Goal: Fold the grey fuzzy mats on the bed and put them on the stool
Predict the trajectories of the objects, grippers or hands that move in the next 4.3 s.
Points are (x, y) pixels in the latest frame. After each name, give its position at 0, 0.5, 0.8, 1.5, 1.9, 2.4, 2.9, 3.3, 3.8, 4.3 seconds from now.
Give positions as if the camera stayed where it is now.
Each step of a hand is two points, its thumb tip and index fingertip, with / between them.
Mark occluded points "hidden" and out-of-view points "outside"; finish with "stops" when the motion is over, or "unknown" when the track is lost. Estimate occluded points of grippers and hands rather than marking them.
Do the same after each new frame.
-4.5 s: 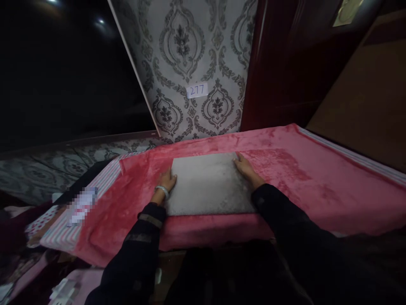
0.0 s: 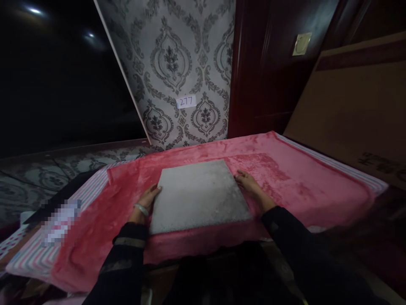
left hand: (163, 186)/(160, 183) (170, 188)/(168, 187) (170, 189)/(167, 187) (209, 184)/(204, 173) (178, 182)/(172, 177) (201, 205)/(199, 190) (178, 211)/(173, 198) (174, 212)/(167, 201) (179, 201)/(175, 190) (209, 173)/(207, 167)

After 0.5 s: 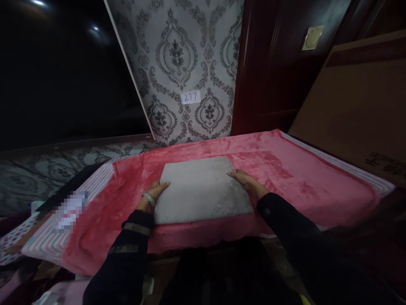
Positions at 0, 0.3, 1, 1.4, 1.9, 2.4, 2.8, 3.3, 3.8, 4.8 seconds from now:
left hand: (173, 183)/(171, 181) (173, 184)/(170, 182) (211, 180)/(207, 169) (181, 177)/(175, 172) (203, 200)/(201, 186) (180, 205)/(175, 193) (177, 206)/(170, 195) (181, 195)/(177, 184) (212, 170)/(210, 163) unknown
right hand: (228, 173)/(228, 175) (228, 164)/(226, 161) (214, 174)/(212, 166) (214, 174)/(213, 166) (227, 184)/(225, 174) (228, 188)/(227, 178) (228, 188)/(226, 178) (230, 170)/(226, 162) (215, 165)/(211, 160) (220, 162)/(223, 155)

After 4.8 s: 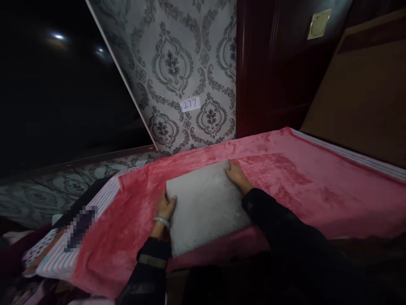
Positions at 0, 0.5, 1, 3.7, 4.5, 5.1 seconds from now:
grey fuzzy mat: (204, 203) (207, 203) (209, 201) (208, 196) stops
right hand: (227, 168)/(229, 161) (232, 173)/(234, 176) (241, 179)/(242, 183) (231, 212)/(231, 195) (225, 207)/(226, 190) (248, 168)/(245, 161)

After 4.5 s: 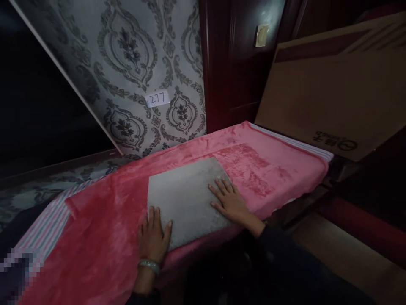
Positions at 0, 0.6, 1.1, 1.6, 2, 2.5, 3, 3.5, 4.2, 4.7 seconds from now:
left hand: (167, 221)/(156, 209) (194, 198)/(192, 185) (215, 172)/(215, 164) (214, 170)/(209, 162) (170, 181)/(166, 175) (196, 210)/(191, 194) (205, 210)/(197, 197) (218, 214)/(214, 198) (240, 223)/(237, 202) (223, 234)/(219, 211)
right hand: (210, 203)/(208, 187) (227, 162)/(222, 156) unknown

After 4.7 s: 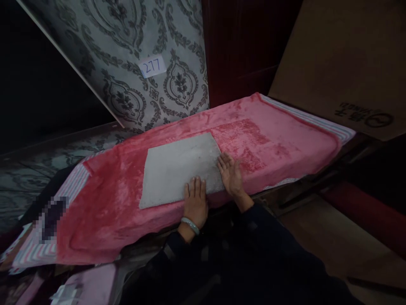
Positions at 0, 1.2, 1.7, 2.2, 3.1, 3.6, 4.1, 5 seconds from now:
grey fuzzy mat: (183, 168) (183, 168) (183, 168) (183, 168) (184, 169) (205, 173) (210, 173) (201, 163)
left hand: (205, 199)/(204, 181) (169, 187)/(160, 177) (180, 168)/(174, 158) (160, 173)/(154, 164) (151, 172)/(143, 166) (166, 178)/(167, 171) (183, 154)/(182, 153) (174, 156)/(170, 160)
right hand: (239, 159)/(225, 154) (230, 154)/(219, 150) (197, 164)/(197, 155) (203, 161)/(206, 149) (208, 157)/(209, 156) (231, 149)/(235, 148) (231, 152)/(236, 151) (233, 157)/(236, 147)

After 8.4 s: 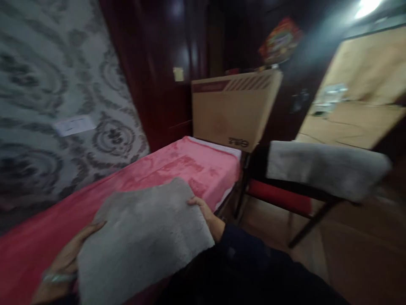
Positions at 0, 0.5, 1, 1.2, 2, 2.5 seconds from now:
grey fuzzy mat: (146, 236) (243, 192) (330, 152) (326, 155) stops

